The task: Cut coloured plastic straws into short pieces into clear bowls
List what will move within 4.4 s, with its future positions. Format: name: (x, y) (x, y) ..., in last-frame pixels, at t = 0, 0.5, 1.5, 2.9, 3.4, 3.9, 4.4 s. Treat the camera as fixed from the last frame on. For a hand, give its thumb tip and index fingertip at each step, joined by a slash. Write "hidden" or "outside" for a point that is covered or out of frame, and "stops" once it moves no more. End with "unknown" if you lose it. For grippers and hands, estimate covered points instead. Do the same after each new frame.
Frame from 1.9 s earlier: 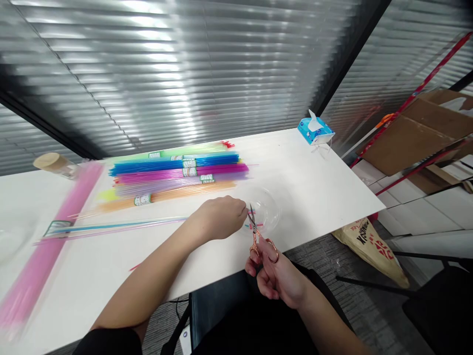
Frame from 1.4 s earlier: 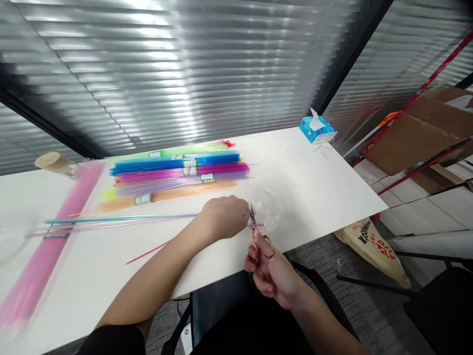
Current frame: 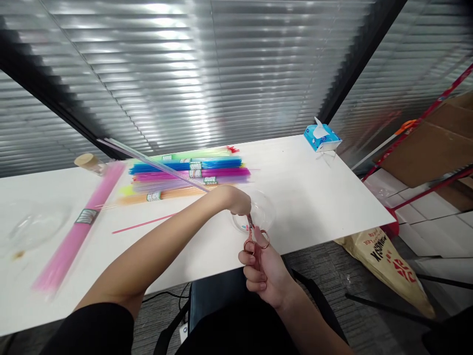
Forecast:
rose-gold scissors: (251, 232) (251, 230) (267, 233) (244, 201) (253, 204) (254, 198) (255, 220)
small bunch of mixed-colour straws: (174, 174) (174, 177) (156, 192) (164, 234) (172, 240) (160, 234) (171, 220)
left hand: (242, 215)/(238, 219) (243, 216)/(237, 219) (236, 210)/(235, 217) (216, 225)/(219, 226) (233, 217)/(228, 224) (214, 210)/(216, 201) (187, 209)/(201, 207)
right hand: (256, 226)/(252, 251) (256, 227)/(252, 251) (264, 236)/(263, 258) (228, 211)/(226, 216) (235, 210)/(232, 214) (235, 202)/(233, 208) (231, 215)/(229, 226)

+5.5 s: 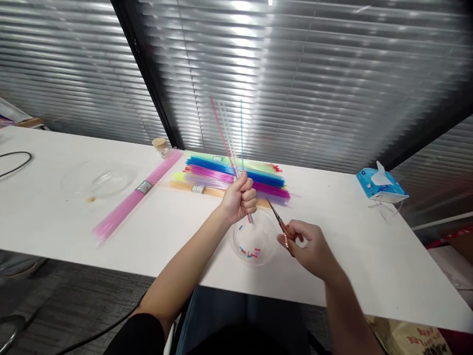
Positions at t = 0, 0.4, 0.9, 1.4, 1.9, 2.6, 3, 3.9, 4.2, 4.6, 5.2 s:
rose-gold scissors: (282, 225) (283, 233) (273, 232) (274, 232) (274, 232) (274, 231) (272, 232) stops
small bunch of mixed-colour straws: (236, 166) (247, 162) (252, 158) (252, 157) (254, 156) (251, 154) (248, 154) stops
left hand: (244, 172)/(242, 193) (255, 179)/(247, 199) (261, 182)/(250, 202) (261, 182)/(250, 201) (263, 184)/(251, 202) (261, 182)/(250, 202) (259, 181)/(249, 201) stops
right hand: (280, 237)/(297, 247) (293, 246)/(310, 238) (281, 244)/(298, 237) (280, 241)/(298, 240) (281, 243)/(298, 239) (279, 243)/(298, 238) (276, 243)/(298, 240) (275, 244)/(296, 241) (275, 244)/(296, 242) (276, 245)/(296, 243) (276, 242)/(296, 246)

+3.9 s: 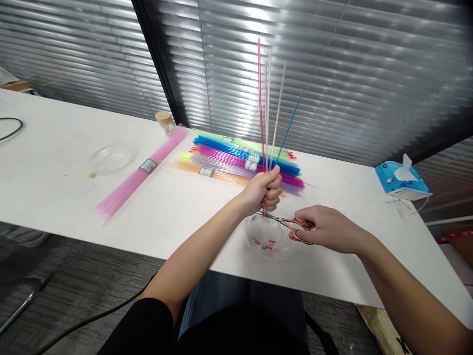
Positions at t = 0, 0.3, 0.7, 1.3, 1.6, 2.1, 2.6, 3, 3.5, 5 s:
rose-gold scissors: (285, 222) (285, 222) (286, 222) (287, 224) (293, 222) (306, 258) (203, 309) (198, 317) (275, 309) (279, 193)
small bunch of mixed-colour straws: (269, 134) (268, 132) (268, 136) (266, 134) (268, 129) (248, 128) (199, 122) (194, 120) (219, 109) (244, 144)
left hand: (279, 165)/(266, 187) (279, 165)/(266, 187) (279, 165)/(266, 187) (278, 164)/(266, 187) (278, 165)/(266, 187) (260, 155)/(252, 181) (214, 148)/(209, 177) (212, 151)/(206, 182) (232, 147)/(225, 177) (265, 159)/(257, 186)
right hand: (290, 234)/(313, 233) (291, 234)/(313, 233) (291, 235)/(314, 235) (292, 233)/(313, 238) (301, 231)/(323, 237) (311, 279)/(311, 286) (212, 313)/(211, 318) (203, 316)/(203, 316) (274, 311)/(276, 320) (270, 199)/(266, 205)

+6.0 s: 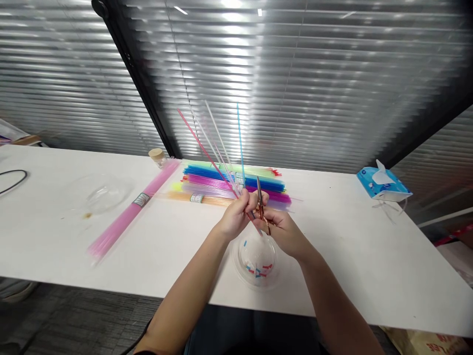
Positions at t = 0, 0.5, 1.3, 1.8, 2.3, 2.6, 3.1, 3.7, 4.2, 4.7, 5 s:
rose-gold scissors: (261, 205) (262, 210) (269, 206) (271, 206) (275, 205) (290, 229) (286, 243) stops
small bunch of mixed-colour straws: (229, 170) (228, 164) (238, 155) (241, 167) (241, 164) (243, 158) (259, 146) (260, 150) (256, 151) (259, 151) (264, 151)
left hand: (249, 188)/(247, 213) (255, 191)/(260, 207) (262, 209)/(264, 202) (261, 204)/(264, 204) (261, 203)/(261, 206) (258, 206)/(257, 208) (268, 217)/(268, 220) (272, 215)/(271, 220) (270, 212)/(267, 218) (270, 213)/(267, 219) (271, 215)/(266, 222)
right hand: (254, 220)/(265, 233) (258, 218)/(267, 230) (261, 217)/(264, 230) (263, 216)/(269, 228) (266, 218)/(270, 228) (286, 239)/(308, 245) (292, 260)/(314, 256) (289, 261)/(315, 257) (285, 258)/(315, 258) (289, 257)/(317, 266) (287, 255)/(315, 265)

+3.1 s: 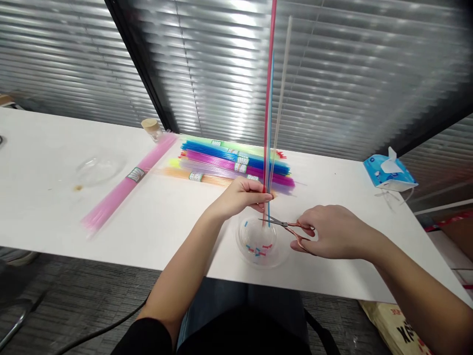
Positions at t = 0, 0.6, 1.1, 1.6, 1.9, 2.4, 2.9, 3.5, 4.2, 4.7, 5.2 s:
small bunch of mixed-colour straws: (271, 118) (271, 123) (266, 125) (270, 125) (276, 126) (274, 124) (279, 129) (277, 127) (274, 129) (276, 127) (277, 124)
right hand: (293, 242)/(315, 239) (290, 242)/(316, 240) (287, 240)/(316, 241) (290, 239)/(317, 248) (288, 237)/(316, 247) (285, 234)/(313, 242) (286, 235)/(308, 239) (288, 237)/(319, 244) (284, 239)/(318, 240) stops

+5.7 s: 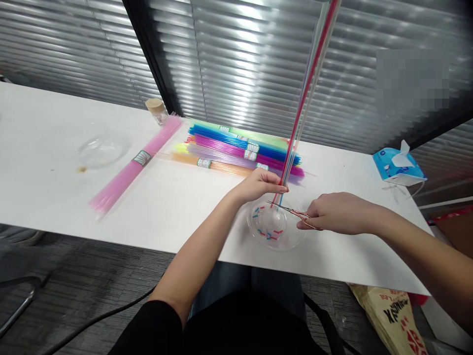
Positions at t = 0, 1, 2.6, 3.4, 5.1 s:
rose-gold scissors: (295, 213) (295, 214) (310, 218) (299, 211) (295, 212)
small bunch of mixed-colour straws: (302, 106) (308, 120) (305, 114) (306, 114) (314, 124)
right hand: (297, 222)/(325, 231) (297, 222)/(323, 229) (312, 232)/(342, 238) (298, 222)/(329, 230) (296, 220)/(321, 232)

